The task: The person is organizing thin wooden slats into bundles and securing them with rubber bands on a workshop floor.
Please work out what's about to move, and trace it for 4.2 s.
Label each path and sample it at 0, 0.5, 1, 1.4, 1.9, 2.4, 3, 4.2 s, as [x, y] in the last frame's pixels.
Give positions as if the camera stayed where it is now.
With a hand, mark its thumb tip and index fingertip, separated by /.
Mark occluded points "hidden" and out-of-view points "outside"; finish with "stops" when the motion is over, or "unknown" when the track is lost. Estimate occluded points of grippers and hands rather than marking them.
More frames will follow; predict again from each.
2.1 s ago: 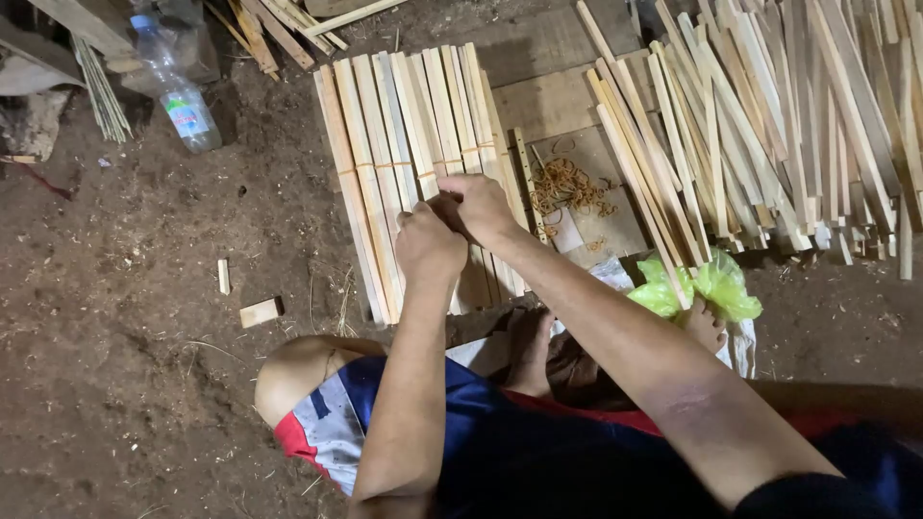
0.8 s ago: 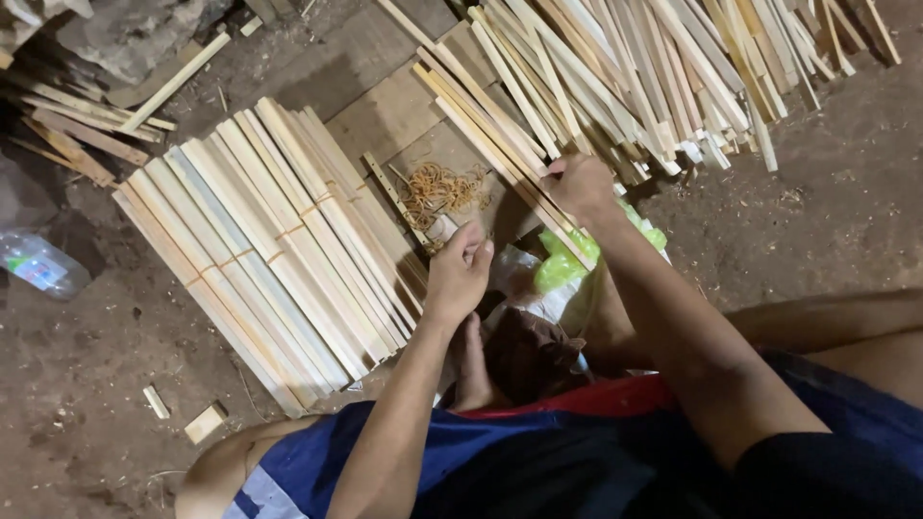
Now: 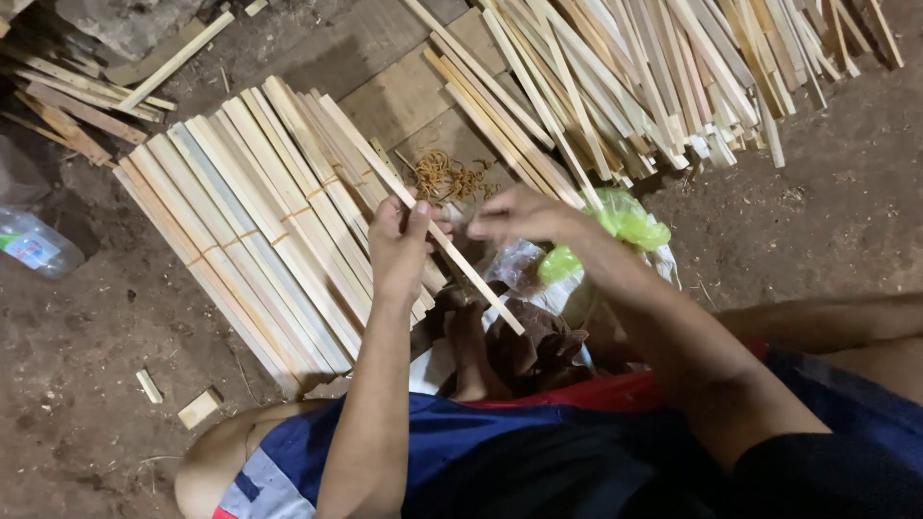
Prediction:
pale wooden slat: [421, 213] [434, 223] [437, 224] [432, 225] [402, 219] [417, 225] [420, 254] [411, 244]
pinkish wooden slat: [516, 161] [521, 171] [516, 159] [509, 152] [412, 207] [425, 223] [423, 251] [414, 240]
left hand: [419, 204]/[413, 195] [429, 211]/[424, 201] [430, 212]/[426, 203] [425, 213]/[422, 203] [407, 214]/[398, 202] [420, 223]/[420, 214] [358, 208]/[346, 201] [383, 209]/[395, 205]
right hand: [470, 232]/[477, 234] [551, 184]/[559, 176] [548, 189]/[558, 178] [532, 194]/[544, 181] [500, 295]/[493, 275] [467, 285]/[468, 275] [479, 298]/[467, 282] [465, 295]/[461, 283]

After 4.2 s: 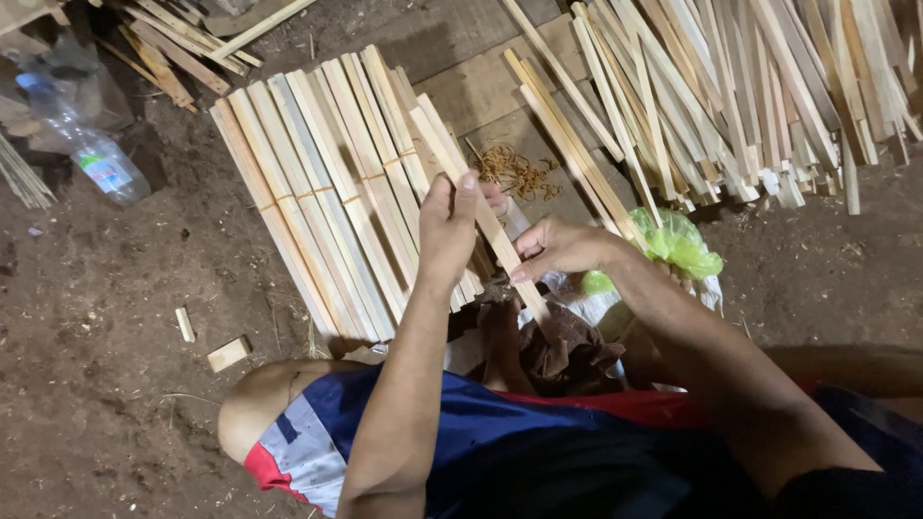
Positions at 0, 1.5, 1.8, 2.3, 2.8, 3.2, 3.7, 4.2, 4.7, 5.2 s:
pale wooden slat: [479, 219] [467, 217] [488, 232] [508, 247] [480, 229] [459, 226] [560, 234] [490, 222] [689, 123] [601, 81]
pinkish wooden slat: [487, 213] [477, 213] [497, 226] [521, 244] [489, 224] [468, 220] [567, 237] [500, 219] [699, 127] [609, 82]
orange rubber band: hidden hidden [516, 174] [569, 115] [491, 192] [539, 180] [624, 157] [496, 213] [710, 93] [606, 74]
left hand: [463, 179]/[471, 178] [461, 162]/[467, 157] [495, 177]/[505, 171] [529, 211]/[537, 219] [485, 163]/[491, 162] [462, 169]/[469, 180] [583, 243]/[559, 247] [509, 220]/[488, 184] [597, 246]/[592, 276] [558, 226]/[570, 231]
right hand: [517, 279]/[511, 269] [507, 135]/[509, 134] [520, 180]/[513, 184] [591, 105]/[579, 120] [511, 205]/[495, 205] [518, 177]/[524, 206] [759, 22]/[643, 59] [526, 210]/[510, 194] [780, 3]/[755, 12] [594, 87]/[577, 84]

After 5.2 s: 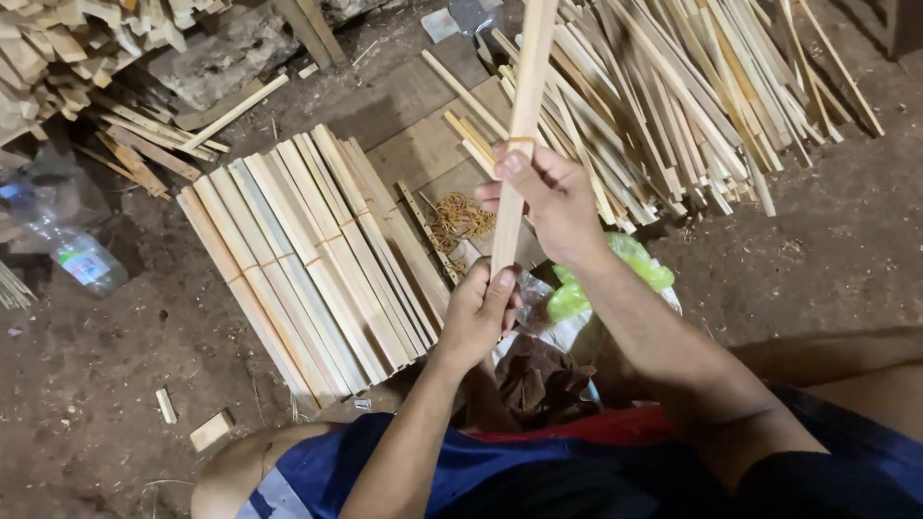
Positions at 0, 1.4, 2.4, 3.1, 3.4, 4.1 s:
pale wooden slat: [519, 144] [572, 178] [565, 144] [443, 166] [362, 236] [329, 239]
pinkish wooden slat: [526, 144] [576, 182] [572, 148] [448, 165] [369, 233] [336, 236]
orange rubber band: [521, 140] [572, 178] [566, 144] [441, 161] [361, 233] [330, 233]
left hand: [504, 272]/[517, 275] [453, 258]/[480, 258] [463, 249]/[475, 266] [433, 248]/[442, 247] [324, 254]/[315, 249] [333, 253]/[306, 237]
right hand: [511, 152]/[499, 149] [657, 65]/[677, 28] [544, 139]/[546, 130] [450, 222]/[456, 211] [383, 285]/[381, 280] [360, 279]/[349, 276]

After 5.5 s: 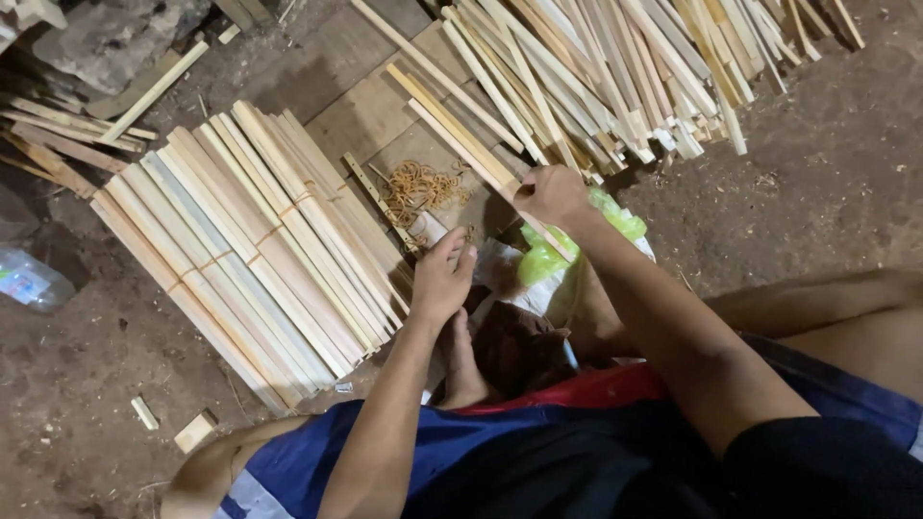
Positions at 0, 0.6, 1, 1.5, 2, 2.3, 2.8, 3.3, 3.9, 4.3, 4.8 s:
yellowish wooden slat: [467, 148] [456, 169] [363, 208] [366, 214] [372, 211] [365, 202] [379, 211] [386, 212] [395, 215] [378, 232] [337, 248]
golden-brown wooden slat: [479, 150] [464, 171] [353, 236] [473, 162] [358, 243] stops
pale pink wooden slat: [490, 180] [490, 180] [490, 180] [490, 180] [459, 175] [385, 171] [389, 210] [398, 209] [402, 212] [384, 229] [340, 247]
left hand: [475, 254]/[463, 234] [458, 249]/[451, 235] [388, 225]/[378, 219] [382, 243]/[368, 220] [380, 232]/[378, 217] [376, 230]/[373, 217] [387, 246]/[380, 225] [395, 249]/[389, 233] [400, 254]/[396, 236] [362, 236]/[373, 226] [299, 239]/[322, 227]
right hand: [520, 202]/[529, 193] [484, 224]/[501, 208] [436, 293]/[443, 285] [533, 193]/[534, 183] [475, 201]/[484, 195] [430, 238]/[426, 232] [427, 271]/[425, 266] [422, 281]/[428, 267] [423, 285]/[433, 275] [415, 302]/[426, 291] [438, 211]/[441, 200]

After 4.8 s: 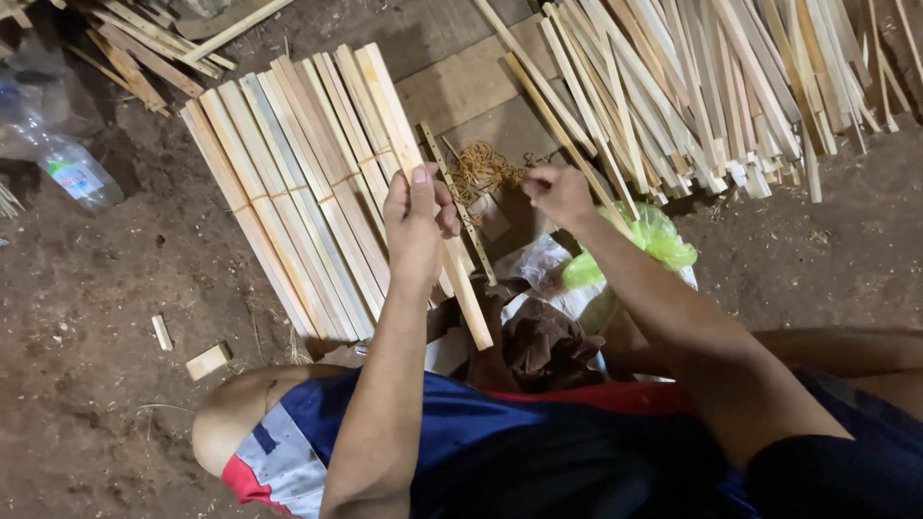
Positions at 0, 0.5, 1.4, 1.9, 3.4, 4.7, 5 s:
yellowish wooden slat: [424, 196] [443, 207] [476, 218] [481, 225] [489, 223] [512, 224] [573, 161]
pale pink wooden slat: [431, 195] [451, 203] [486, 216] [490, 225] [497, 223] [519, 224] [582, 163]
orange rubber band: hidden [516, 165] [504, 165] [502, 178] [501, 161] [512, 198] [584, 138]
left hand: [416, 170]/[436, 165] [439, 175]/[458, 174] [480, 186]/[486, 175] [492, 189]/[494, 197] [516, 198]/[514, 196] [534, 214]/[526, 193] [554, 232]/[560, 263]
right hand: [517, 186]/[521, 177] [533, 158]/[536, 152] [507, 159]/[506, 164] [506, 175]/[506, 181] [544, 166]/[515, 161] [501, 189]/[502, 191] [632, 43]/[625, 69]

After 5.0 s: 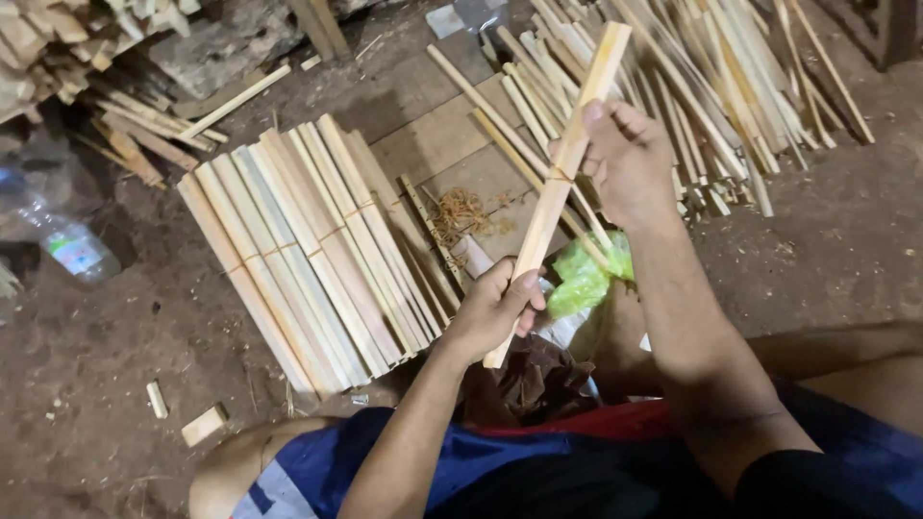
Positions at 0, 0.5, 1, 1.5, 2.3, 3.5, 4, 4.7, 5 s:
yellowish wooden slat: [551, 199] [519, 174] [444, 199] [358, 221] [361, 213] stops
golden-brown wooden slat: [542, 190] [542, 190] [542, 190] [542, 190] [542, 190] [476, 191] [479, 219] [420, 199] [425, 202]
pale pink wooden slat: [558, 200] [525, 174] [449, 199] [363, 219] [367, 210] stops
beige wooden slat: [496, 118] [496, 118] [496, 118] [496, 118] [496, 118] [496, 118] [514, 115] [422, 171] [427, 185]
orange rubber band: [560, 177] [519, 183] [443, 192] [356, 213] stops
left hand: [533, 266]/[541, 295] [518, 251]/[530, 261] [456, 256]/[451, 252] [364, 265]/[353, 253] [435, 235]/[430, 217] [495, 217]/[480, 202] [480, 220]/[487, 213] [426, 209]/[435, 200] [433, 213]/[442, 208]
right hand: [588, 99]/[584, 121] [502, 165]/[503, 171] [453, 230]/[458, 222] [371, 243]/[361, 231] [453, 217]/[445, 207] [514, 237]/[519, 239] [571, 198]/[570, 197] [503, 309]/[496, 290] [478, 295]/[489, 296]

